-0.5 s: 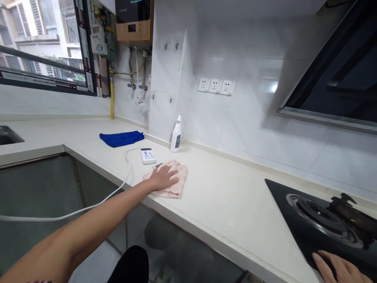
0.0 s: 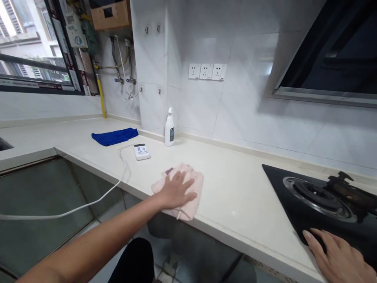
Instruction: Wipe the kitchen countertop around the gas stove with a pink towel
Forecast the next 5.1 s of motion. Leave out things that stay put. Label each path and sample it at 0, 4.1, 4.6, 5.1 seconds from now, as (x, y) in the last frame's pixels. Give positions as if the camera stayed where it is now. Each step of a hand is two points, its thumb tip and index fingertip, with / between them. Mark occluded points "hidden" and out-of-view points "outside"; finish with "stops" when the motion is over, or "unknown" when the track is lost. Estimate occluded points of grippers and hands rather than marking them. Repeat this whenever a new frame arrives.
pink towel: (183, 191) outside outside outside
right hand: (306, 240)/(308, 231) outside outside outside

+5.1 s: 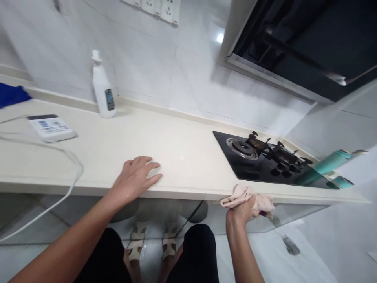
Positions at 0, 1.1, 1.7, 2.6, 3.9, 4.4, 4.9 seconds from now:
pink towel: (247, 200) (74, 265) (179, 188) (107, 212) (301, 216) (280, 211) (263, 207)
left hand: (159, 174)/(158, 168) (108, 179)/(116, 175) (44, 179)/(67, 181) (58, 189)/(72, 174) (142, 174)/(143, 165) (171, 176)/(170, 165) (171, 175)/(169, 167)
right hand: (253, 197)/(258, 201) (75, 235)/(91, 211) (179, 189)/(178, 170) (68, 225)/(44, 225) (308, 210)/(300, 204) unknown

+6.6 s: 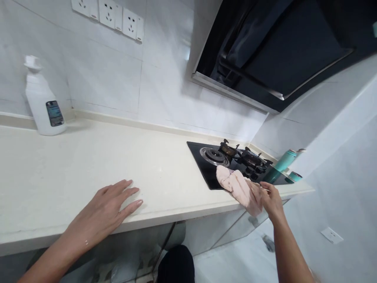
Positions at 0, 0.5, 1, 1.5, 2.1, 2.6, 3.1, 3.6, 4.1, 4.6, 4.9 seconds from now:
pink towel: (240, 189) (229, 174) (214, 175) (180, 197) (235, 185) (227, 174) (197, 173) (186, 148) (124, 143) (141, 142) (179, 148)
left hand: (131, 205)/(139, 198) (124, 208)/(138, 202) (123, 206)/(141, 203) (129, 205)/(137, 193) (131, 206)/(139, 197) (128, 207)/(140, 203) (138, 210)/(139, 195) (136, 223)/(138, 202) unknown
right hand: (260, 185)/(259, 181) (229, 173)/(228, 168) (210, 177)/(211, 171) (185, 209)/(182, 196) (230, 180)/(234, 178) (232, 168)/(227, 170) (197, 172)/(197, 163) (185, 147)/(187, 144) (123, 145)/(127, 140) (143, 143)/(145, 139) (181, 149)/(182, 147)

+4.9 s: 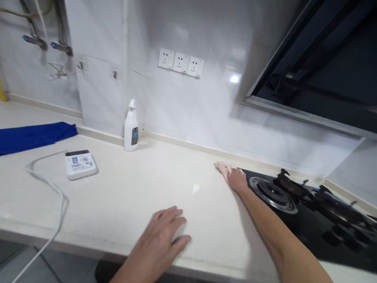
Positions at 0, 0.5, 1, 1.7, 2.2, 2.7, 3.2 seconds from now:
pink towel: (226, 172) (253, 242) (236, 197) (204, 216) (211, 224) (219, 252) (287, 274)
left hand: (186, 238)/(187, 225) (189, 240)/(188, 224) (189, 239)/(189, 223) (181, 220)/(180, 195) (190, 233)/(189, 206) outside/(226, 233) outside/(306, 268)
right hand: (230, 174)/(229, 171) (262, 261)/(260, 239) (237, 193)/(239, 192) (209, 218)/(207, 202) (215, 231)/(215, 212) (288, 232)/(284, 224) (294, 240)/(279, 228)

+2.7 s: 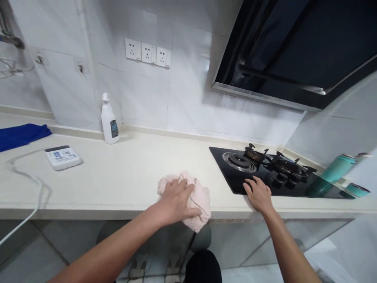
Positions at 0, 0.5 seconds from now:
pink towel: (190, 200) (238, 205)
left hand: (200, 214)/(195, 188) (247, 225)/(248, 198)

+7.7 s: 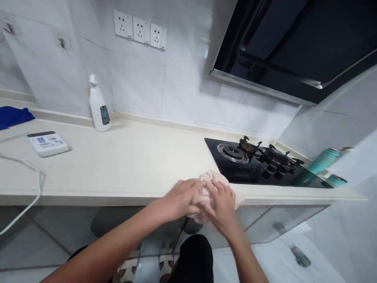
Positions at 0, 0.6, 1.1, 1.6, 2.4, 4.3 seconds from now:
pink towel: (211, 194) (185, 192) (286, 196) (218, 187) (213, 183) (174, 139)
left hand: (198, 208)/(204, 183) (141, 175)/(141, 171) (140, 177)/(139, 172) (140, 176)/(140, 172) (144, 178)/(144, 172) unknown
right hand: (205, 199)/(208, 183) (174, 215)/(176, 202) (288, 182)/(287, 187) (210, 178)/(208, 175) (207, 176)/(205, 168) (172, 139)/(173, 135)

